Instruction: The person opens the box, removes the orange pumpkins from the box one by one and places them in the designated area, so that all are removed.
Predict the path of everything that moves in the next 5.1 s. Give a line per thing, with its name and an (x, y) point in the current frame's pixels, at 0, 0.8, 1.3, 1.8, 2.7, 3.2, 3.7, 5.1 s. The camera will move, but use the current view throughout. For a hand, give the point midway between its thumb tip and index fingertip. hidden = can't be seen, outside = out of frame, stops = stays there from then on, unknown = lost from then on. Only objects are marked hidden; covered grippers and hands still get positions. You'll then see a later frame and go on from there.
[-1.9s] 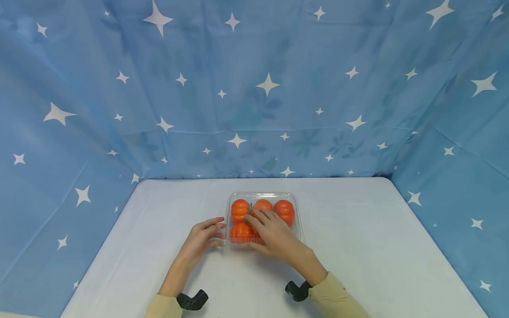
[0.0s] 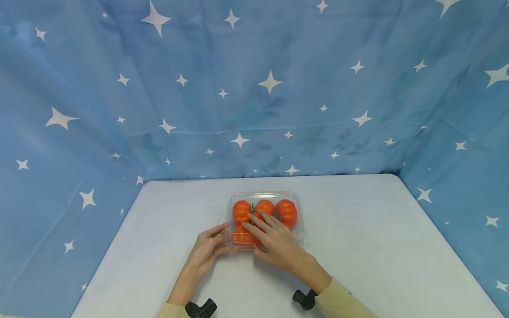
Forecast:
clear plastic clamshell box: (264, 222) (264, 223) (264, 224) (263, 223) (261, 223) (261, 226) (259, 229) (258, 232)
left hand: (231, 231) (232, 232) (231, 232) (231, 231) (230, 230) (230, 235) (227, 243) (224, 247)
right hand: (252, 235) (276, 237) (288, 234) (298, 232) (298, 228) (300, 202) (297, 181) (292, 192)

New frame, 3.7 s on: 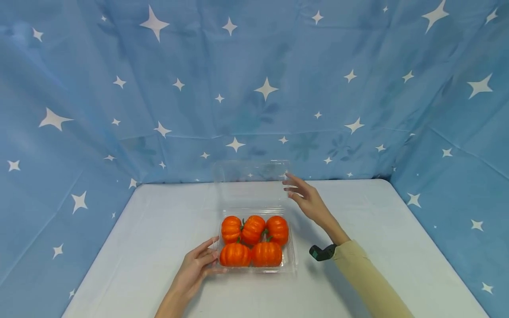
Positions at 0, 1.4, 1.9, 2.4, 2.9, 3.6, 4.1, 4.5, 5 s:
right hand: (292, 185) (287, 196) (290, 200) (293, 209) (283, 223) (276, 233) (276, 233) (279, 229) (284, 226)

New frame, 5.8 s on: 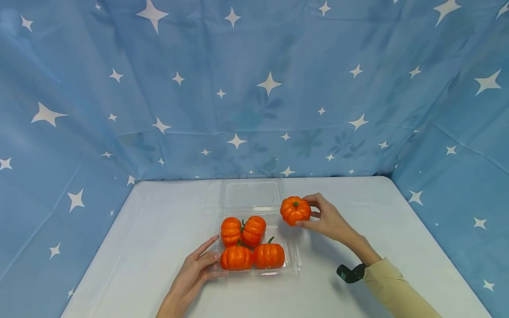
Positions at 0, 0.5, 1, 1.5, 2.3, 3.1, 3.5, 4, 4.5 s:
small orange pumpkin: (295, 211) (306, 207) (312, 202) stops
right hand: (304, 213) (316, 208) (321, 203) (321, 199) (327, 200) (314, 210) (301, 215) (284, 227) (274, 240)

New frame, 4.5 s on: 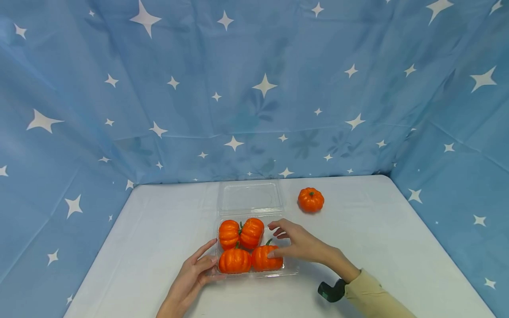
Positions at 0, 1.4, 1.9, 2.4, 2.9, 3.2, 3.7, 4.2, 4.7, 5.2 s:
small orange pumpkin: (267, 258) (268, 254) (275, 242) (289, 230) (305, 217) (309, 220) (303, 224) (299, 220) (298, 216) (297, 215)
right hand: (272, 241) (269, 255) (278, 243) (295, 233) (311, 219) (316, 221) (308, 226) (305, 223) (305, 220) (303, 215)

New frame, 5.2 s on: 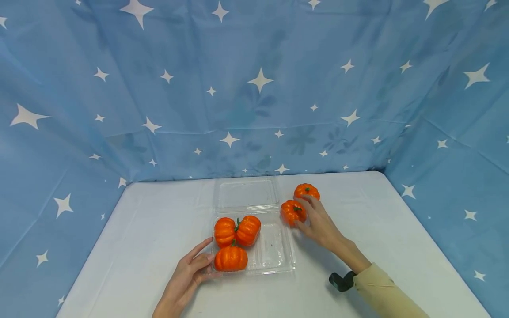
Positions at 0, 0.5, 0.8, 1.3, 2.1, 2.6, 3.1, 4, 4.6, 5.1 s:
small orange pumpkin: (248, 230) (248, 230) (248, 230) (248, 230) (251, 236) (254, 238) (257, 239) (264, 237) (279, 234) (297, 228)
right hand: (299, 212) (284, 211) (270, 215) (252, 220) (255, 231) (259, 236) (263, 238) (269, 238) (285, 234) (305, 231)

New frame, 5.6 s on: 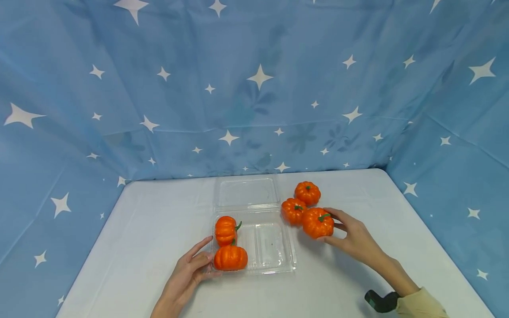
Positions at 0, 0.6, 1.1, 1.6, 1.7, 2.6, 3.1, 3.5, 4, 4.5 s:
small orange pumpkin: (317, 223) (327, 221) (325, 217) stops
right hand: (326, 225) (336, 223) (332, 217) (331, 216) (331, 215) (330, 214) (332, 211) (332, 211) (325, 208) (312, 209)

